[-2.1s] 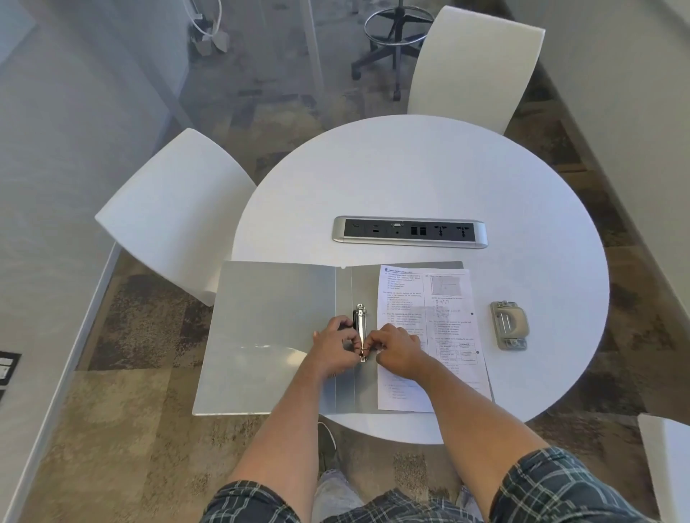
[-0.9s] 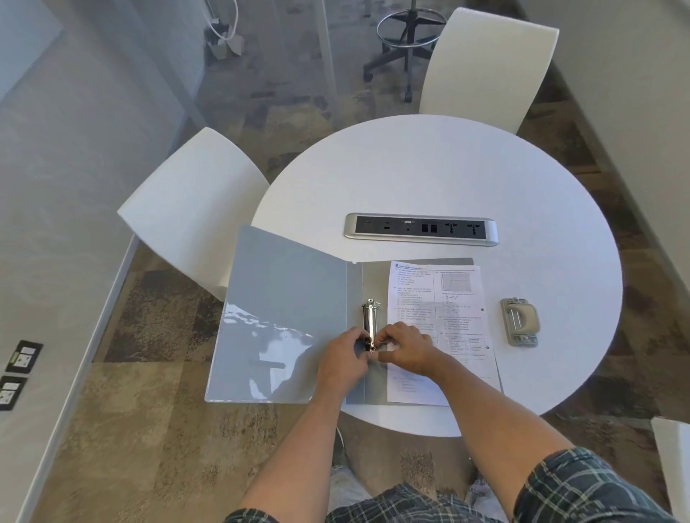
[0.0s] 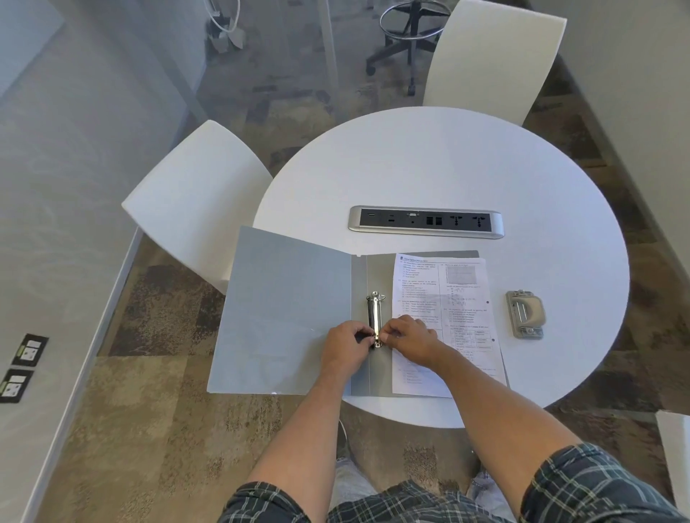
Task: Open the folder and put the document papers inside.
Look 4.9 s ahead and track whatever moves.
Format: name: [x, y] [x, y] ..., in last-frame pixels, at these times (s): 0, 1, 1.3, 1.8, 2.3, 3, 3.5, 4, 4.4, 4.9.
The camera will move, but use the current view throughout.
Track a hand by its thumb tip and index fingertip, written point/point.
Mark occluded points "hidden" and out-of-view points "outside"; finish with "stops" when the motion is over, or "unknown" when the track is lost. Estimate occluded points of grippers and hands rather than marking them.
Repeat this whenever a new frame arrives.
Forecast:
printed document papers: [444, 324] [443, 327] [443, 327] [442, 326] [431, 302] [409, 295] [382, 278] [413, 315] [423, 322] [430, 323]
left hand: [372, 341]/[374, 335] [378, 344]/[376, 338] [380, 345]/[376, 336] [381, 344]/[377, 334] [379, 291]/[372, 305] [381, 285]/[382, 282] [383, 261]/[382, 259] [400, 304]/[393, 298] [371, 311]/[369, 305] [379, 302]/[377, 306]
right hand: [382, 334]/[382, 337] [446, 331]/[499, 326] [452, 332]/[500, 324] [478, 320]/[482, 322] [465, 294]/[461, 300] [438, 273]/[436, 277] [380, 275]/[377, 261] [438, 307]/[432, 293] [450, 309]/[449, 302] [456, 311]/[456, 304]

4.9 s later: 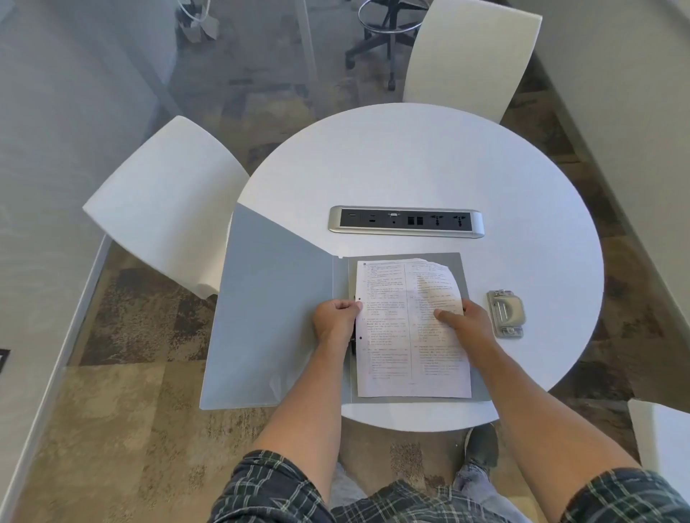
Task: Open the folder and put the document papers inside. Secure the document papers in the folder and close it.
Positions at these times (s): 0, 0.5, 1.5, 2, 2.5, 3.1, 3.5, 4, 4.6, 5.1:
left hand: [361, 306]/[358, 310] [364, 308]/[361, 310] [368, 306]/[365, 310] [362, 340]/[359, 329] [368, 347]/[363, 346] [363, 351]/[358, 352] [371, 352]/[360, 354] [376, 351]/[364, 339] [376, 348]/[355, 326] [349, 356]/[357, 361]
right hand: [438, 313]/[437, 306] [438, 319]/[438, 311] [439, 316]/[440, 309] [439, 317]/[440, 310] [444, 321]/[447, 314] [441, 326]/[441, 314] [443, 325]/[447, 317] [445, 322]/[460, 317] [413, 325]/[414, 310] [372, 346]/[370, 346]

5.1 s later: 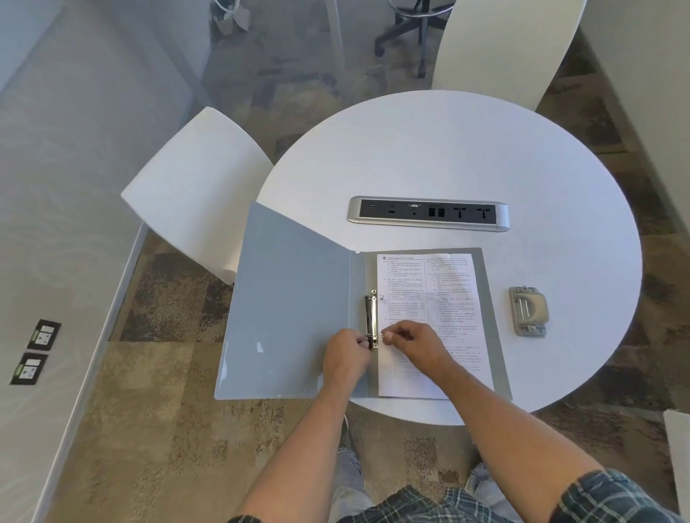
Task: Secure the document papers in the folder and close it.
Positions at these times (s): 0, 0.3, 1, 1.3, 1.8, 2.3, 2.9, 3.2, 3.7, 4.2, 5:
printed document papers: [431, 322] [431, 322] [431, 322] [431, 322] [435, 329] [434, 330] [435, 334] [433, 331] [387, 315] [342, 322] [341, 318]
left hand: [362, 345]/[370, 350] [363, 341]/[369, 348] [367, 346]/[373, 350] [374, 340]/[369, 321] [399, 354]/[384, 314] [401, 352]/[385, 314] [403, 350]/[386, 315] [406, 346]/[386, 320] [415, 302]/[380, 274] [315, 308]/[319, 297] [313, 299]/[312, 298]
right hand: [386, 337]/[384, 337] [385, 341]/[389, 345] [383, 345]/[383, 345] [437, 325]/[458, 309] [452, 334]/[493, 327] [462, 315]/[488, 331] [460, 312]/[472, 329] [451, 315]/[452, 316] [395, 278]/[376, 288] [387, 337]/[378, 324] [374, 347]/[372, 324]

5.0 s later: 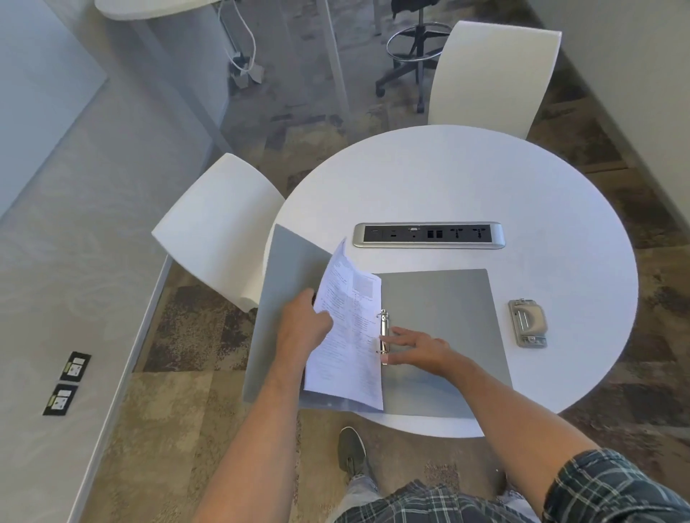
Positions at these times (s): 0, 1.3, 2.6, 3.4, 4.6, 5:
printed document papers: [346, 332] [441, 341] [433, 336] stops
left hand: [321, 316]/[319, 315] [380, 359]/[377, 342] [383, 337]/[381, 328] [381, 339]/[377, 336] [394, 338]/[381, 315] [383, 325]/[386, 316]
right hand: [379, 359]/[377, 339] [481, 335]/[484, 323] [412, 364]/[393, 340] [411, 367]/[393, 340] [401, 358]/[396, 330] [391, 361]/[399, 343]

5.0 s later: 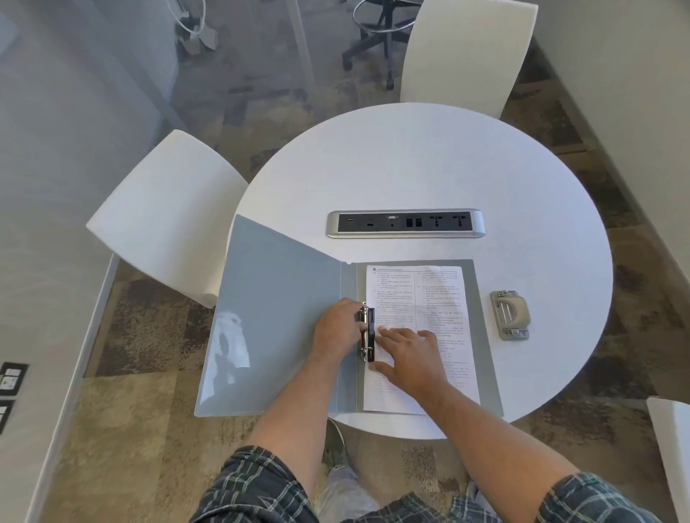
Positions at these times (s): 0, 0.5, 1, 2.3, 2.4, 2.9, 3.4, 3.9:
grey ring binder folder: [347, 333] [347, 333] [346, 332] [344, 317] [344, 317] [344, 314] [354, 324] [425, 307]
printed document papers: [418, 336] [418, 336] [418, 336] [409, 317] stops
left hand: [363, 325]/[365, 314] [354, 326]/[361, 319] [361, 327]/[362, 312] [361, 332]/[357, 300] [362, 332]/[357, 300] [364, 324]/[357, 293] [277, 275]/[230, 256] [440, 366]/[423, 315]
right hand: [373, 363]/[380, 342] [375, 358]/[383, 326] [380, 356]/[386, 330] [443, 314]/[463, 310] [447, 311]/[449, 315] [444, 311]/[467, 293] [457, 325]/[451, 296] [488, 271]/[468, 295]

